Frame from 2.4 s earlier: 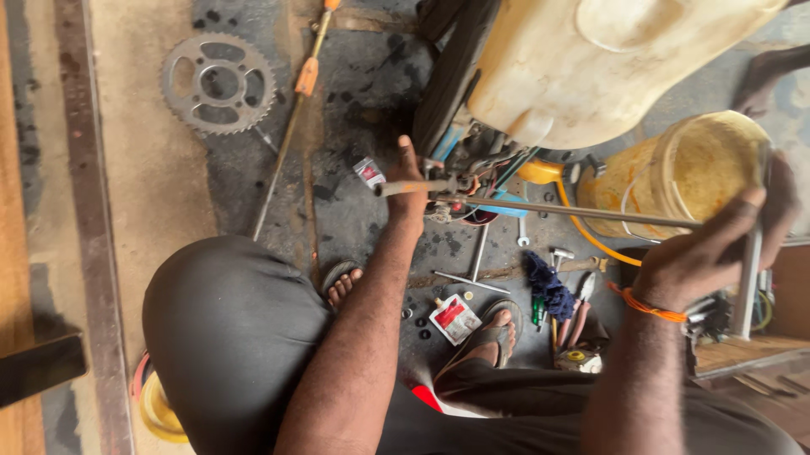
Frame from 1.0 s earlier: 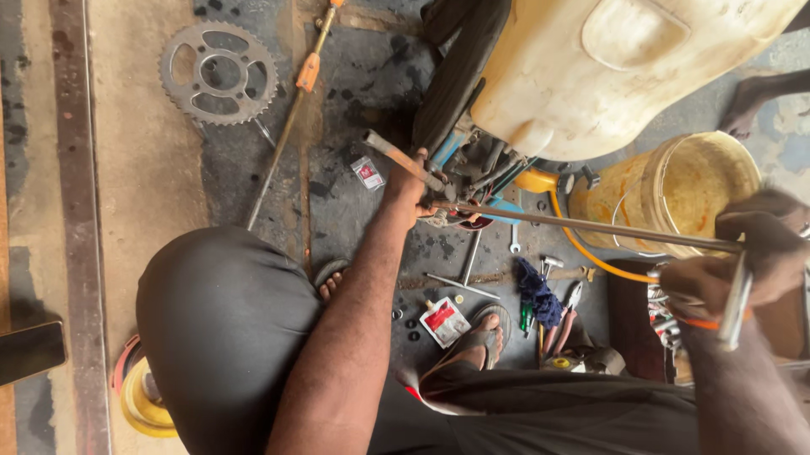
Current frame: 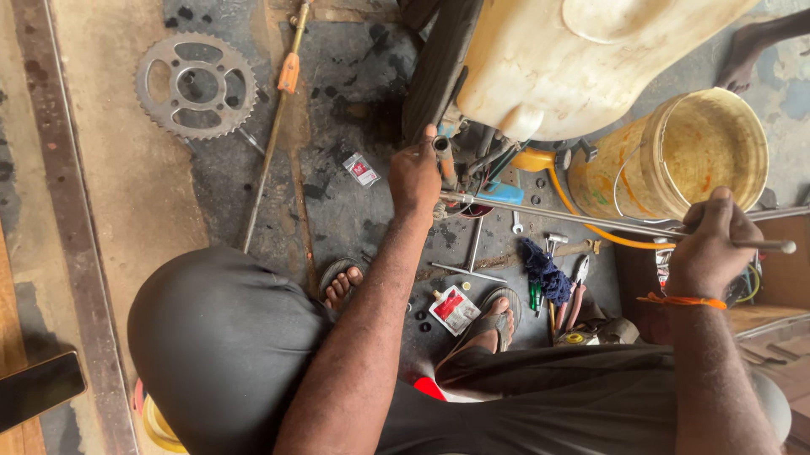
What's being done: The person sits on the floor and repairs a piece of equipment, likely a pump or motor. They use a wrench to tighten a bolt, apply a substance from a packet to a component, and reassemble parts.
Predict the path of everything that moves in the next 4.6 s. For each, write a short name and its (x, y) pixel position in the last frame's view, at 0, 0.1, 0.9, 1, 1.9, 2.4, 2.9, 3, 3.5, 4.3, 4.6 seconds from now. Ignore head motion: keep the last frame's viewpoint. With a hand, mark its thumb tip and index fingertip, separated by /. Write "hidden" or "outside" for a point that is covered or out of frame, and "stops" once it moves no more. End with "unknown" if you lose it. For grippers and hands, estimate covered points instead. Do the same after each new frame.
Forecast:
long T-handle socket wrench: (595, 221) (597, 222) (683, 232) (661, 207) (614, 173) (612, 206) (614, 193) (603, 205) (573, 204) (599, 216) (593, 203)
metal pump assembly with rusty tube: (447, 171) (451, 172) (438, 185) (441, 185) (438, 181) (441, 185) (440, 183) (444, 182) (455, 193) stops
left hand: (433, 128)/(445, 160) (437, 129)/(445, 160) (416, 133)/(434, 164) (419, 132)/(435, 163) (427, 128)/(434, 163) (439, 130)/(437, 165) (431, 124)/(436, 162) (434, 123)/(438, 162) (468, 137)/(446, 166) (454, 136)/(444, 170) (463, 137)/(453, 170)
right hand: (726, 193)/(693, 221) (720, 194)/(694, 223) outside/(757, 253) outside/(774, 239) (774, 175)/(733, 150) (739, 177)/(643, 187) (774, 177)/(735, 183) (727, 205)/(710, 220) (669, 212)/(686, 220) (717, 242)/(701, 248) (720, 179)/(685, 223)

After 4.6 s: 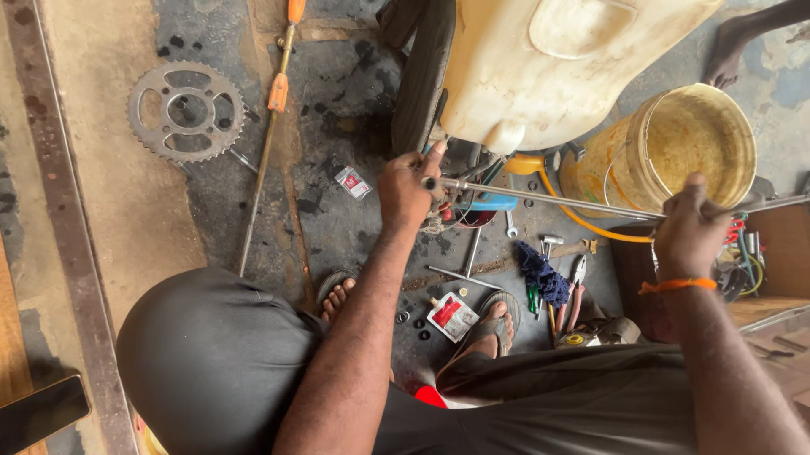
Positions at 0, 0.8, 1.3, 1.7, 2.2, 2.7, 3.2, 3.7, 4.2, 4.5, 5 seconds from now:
long T-handle socket wrench: (576, 202) (572, 191) (571, 191) (615, 196) (571, 286) (547, 311) stops
metal pump assembly with rusty tube: (437, 196) (450, 192) (451, 181) (434, 205) (428, 207) (445, 208) (470, 227) (508, 234) (512, 231) (514, 236) (531, 229)
left hand: (443, 144)/(437, 177) (435, 147)/(440, 177) (433, 142)/(437, 157) (401, 157)/(424, 188) (392, 181)/(416, 189) (396, 185)/(423, 189) (416, 201)/(437, 202) (492, 213)/(487, 208) (515, 244)/(502, 217) (490, 214)/(492, 223) (545, 224)/(544, 228)
right hand: (701, 171)/(671, 217) (647, 177)/(698, 183) (645, 176)/(708, 172) (752, 164)/(722, 190) (550, 233)/(567, 229) (538, 241)/(539, 238) (472, 261)/(475, 245) (515, 257)/(514, 231) (525, 279)/(525, 235) (528, 265)/(532, 238) (544, 260)/(546, 236)

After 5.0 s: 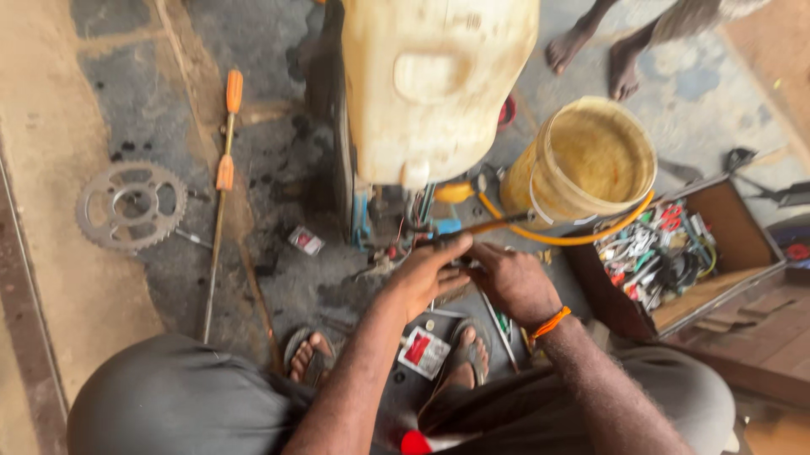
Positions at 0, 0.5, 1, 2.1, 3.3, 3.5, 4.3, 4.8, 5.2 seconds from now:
metal pump assembly with rusty tube: (449, 246) (441, 246) (446, 245) (465, 241) (460, 248) stops
red and white grease packet: (423, 353) (423, 353) (423, 353) (423, 353) (420, 358) (421, 365) (486, 291) (478, 296) (477, 290)
left hand: (459, 240)/(467, 244) (447, 246)/(456, 260) (440, 228)/(464, 245) (465, 244)/(469, 251) (465, 246)/(467, 245) stops
right hand: (464, 272)/(460, 250) (452, 273)/(456, 252) (457, 270)/(451, 246) (473, 263)/(480, 226) (419, 346)/(420, 322) (406, 339)/(401, 319) (491, 284)/(500, 265) (475, 285)/(491, 282) (459, 287)/(484, 261)

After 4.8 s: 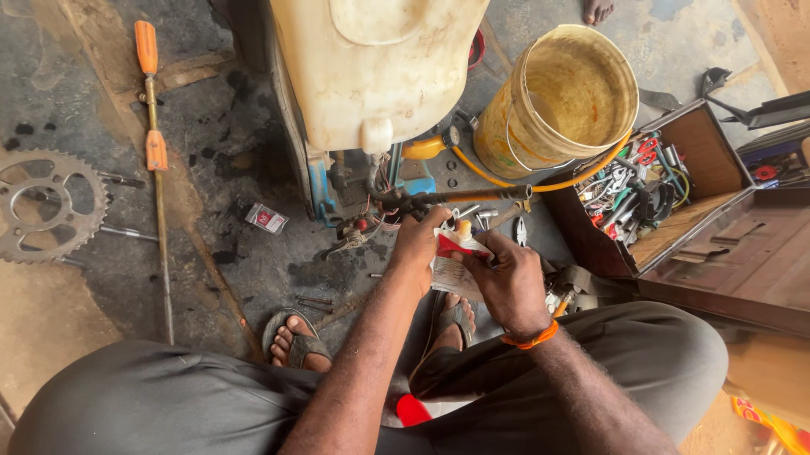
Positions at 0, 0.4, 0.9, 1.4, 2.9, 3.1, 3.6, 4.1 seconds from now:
red and white grease packet: (459, 263) (456, 261) (451, 248) (449, 265) (446, 277) (446, 276) (442, 318) (407, 348)
right hand: (455, 256)/(472, 250) (439, 264)/(463, 231) (454, 259)/(459, 244) (451, 256)/(468, 248) (464, 258)/(469, 225) (463, 256)/(467, 227) (462, 306)/(472, 272) (419, 347)/(416, 320)

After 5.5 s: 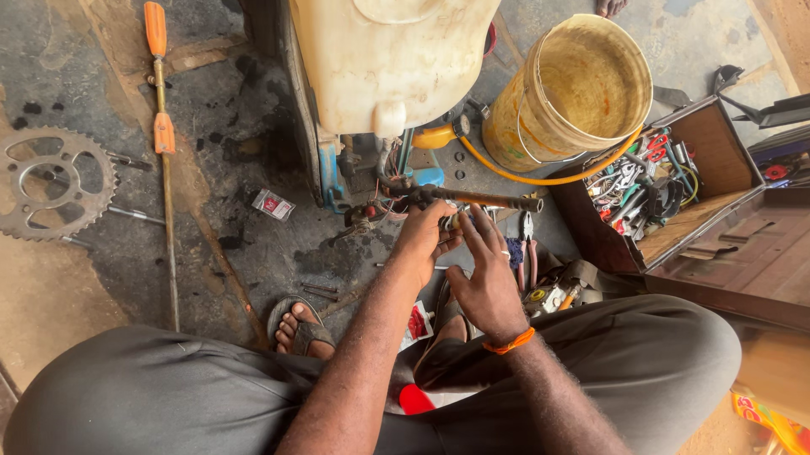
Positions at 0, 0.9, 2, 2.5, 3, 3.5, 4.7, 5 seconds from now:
metal pump assembly with rusty tube: (443, 207) (442, 211) (434, 214) (424, 222) (438, 213) (445, 206) (443, 206) (437, 206)
left hand: (450, 207)/(445, 204) (451, 212)/(445, 210) (444, 215)/(446, 218) (420, 212)/(438, 203) (442, 215)/(443, 215) (451, 208)/(448, 205) (453, 212)/(446, 205) (446, 212)/(446, 213)
right hand: (455, 271)/(463, 215) (476, 242)/(467, 226) (486, 256)/(470, 234) (487, 258)/(458, 238) (484, 259)/(469, 239) (455, 267)/(478, 210) (455, 258)/(457, 221) (451, 262)/(445, 219)

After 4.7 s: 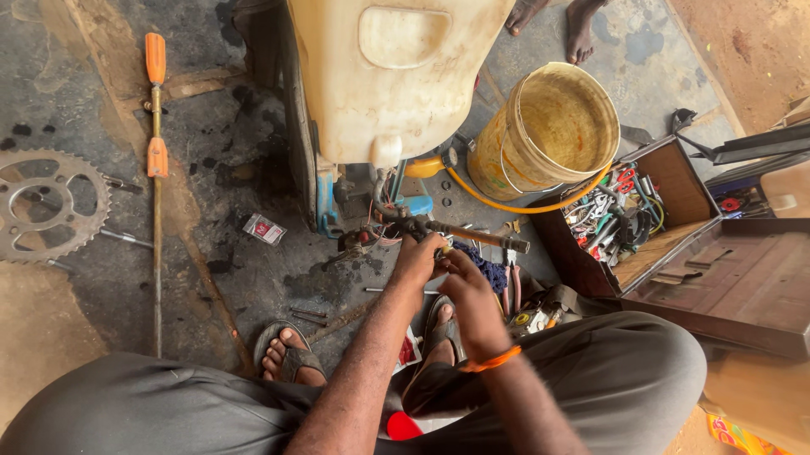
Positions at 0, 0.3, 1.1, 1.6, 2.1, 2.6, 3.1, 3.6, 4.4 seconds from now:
left hand: (443, 241)/(435, 234) (437, 240)/(436, 241) (429, 245)/(432, 251) (426, 240)/(429, 247) (434, 242)/(435, 246) (432, 241)/(435, 247) (435, 241)/(434, 244) (432, 239)/(436, 249) (419, 237)/(432, 229)
right hand: (446, 285)/(447, 249) (443, 289)/(437, 247) (478, 281)/(456, 260) (446, 311)/(440, 255) (465, 299)/(459, 254) (481, 288)/(446, 255) (453, 299)/(432, 257) (491, 280)/(452, 247) (470, 303)/(452, 266)

